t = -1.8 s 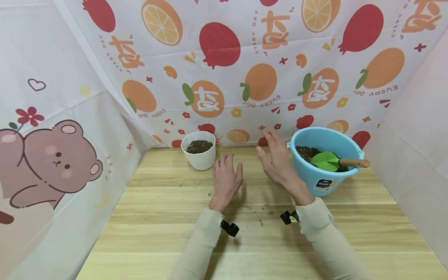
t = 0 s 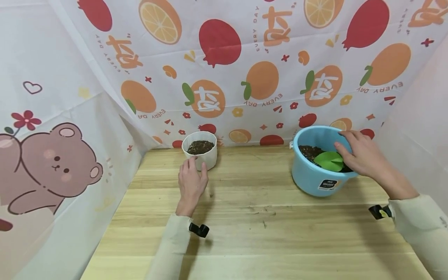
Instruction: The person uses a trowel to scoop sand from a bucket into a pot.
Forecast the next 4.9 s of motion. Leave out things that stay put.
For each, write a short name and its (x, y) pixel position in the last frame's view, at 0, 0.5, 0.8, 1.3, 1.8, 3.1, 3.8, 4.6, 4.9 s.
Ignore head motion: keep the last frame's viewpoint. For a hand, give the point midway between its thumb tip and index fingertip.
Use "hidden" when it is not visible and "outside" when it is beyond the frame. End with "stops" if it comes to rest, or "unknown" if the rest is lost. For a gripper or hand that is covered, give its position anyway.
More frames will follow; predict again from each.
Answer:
green trowel with wooden handle: (335, 162) (334, 162) (335, 161) (336, 160) (339, 158) (340, 153) stops
left hand: (188, 161) (181, 158) (178, 157) (173, 155) (173, 152) (178, 151) (178, 150) (174, 150) (174, 149)
right hand: (327, 139) (330, 158) (333, 162) (339, 160) (343, 156) (342, 148) stops

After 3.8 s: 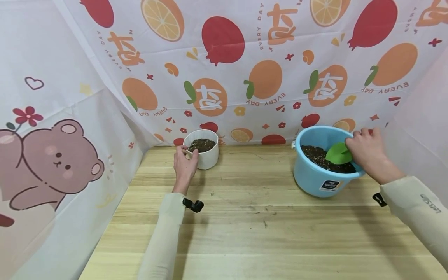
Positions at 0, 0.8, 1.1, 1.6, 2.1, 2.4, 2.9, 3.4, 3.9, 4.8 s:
right hand: (343, 147) (344, 147) (345, 147) (344, 149) (344, 149) (337, 151) (338, 153) (337, 154) (338, 156) (337, 158)

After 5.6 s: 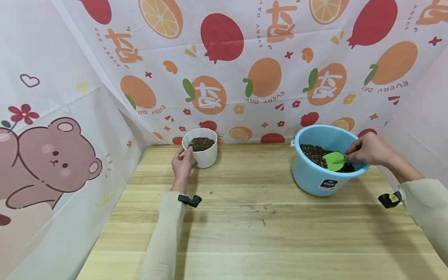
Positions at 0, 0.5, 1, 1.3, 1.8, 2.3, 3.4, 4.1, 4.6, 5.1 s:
green trowel with wooden handle: (338, 161) (336, 161) (335, 161) (335, 161) (335, 162) (334, 162) (335, 158) (338, 153) (339, 148) (335, 143)
right hand: (334, 158) (332, 159) (331, 159) (331, 160) (332, 160) (331, 160) (332, 155) (338, 151) (339, 147) (336, 141)

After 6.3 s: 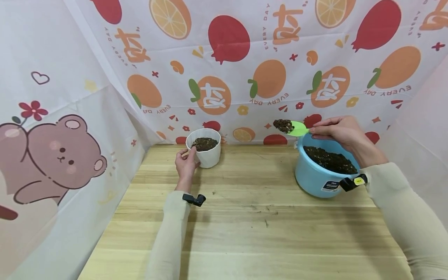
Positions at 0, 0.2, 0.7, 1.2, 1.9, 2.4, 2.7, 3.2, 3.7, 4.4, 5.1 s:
green trowel with wooden handle: (300, 129) (295, 127) (281, 125) (271, 122) (251, 125) (235, 127) (230, 128) (221, 133) (218, 137) (214, 140) (211, 141)
right hand: (301, 127) (295, 125) (279, 121) (269, 118) (248, 121) (232, 124) (226, 127) (218, 131) (213, 136) (207, 138) (204, 141)

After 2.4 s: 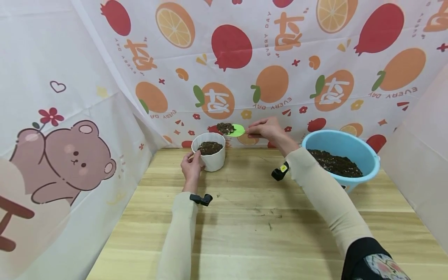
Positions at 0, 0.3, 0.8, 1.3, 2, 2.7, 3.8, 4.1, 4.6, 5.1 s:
green trowel with wooden handle: (239, 131) (234, 132) (225, 137) (222, 141) (218, 143) (215, 145) (211, 145) stops
right hand: (236, 128) (230, 130) (222, 135) (217, 140) (211, 142) (208, 144) (203, 143) stops

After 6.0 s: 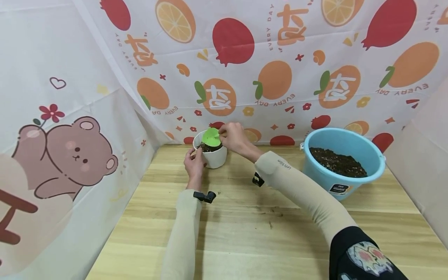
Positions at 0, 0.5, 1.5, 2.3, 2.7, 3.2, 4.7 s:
green trowel with wooden handle: (213, 138) (219, 135) (238, 125) (267, 124) (283, 124) (299, 128) (335, 134)
right hand: (208, 134) (215, 133) (239, 122) (269, 121) (285, 122) (304, 127) (342, 135)

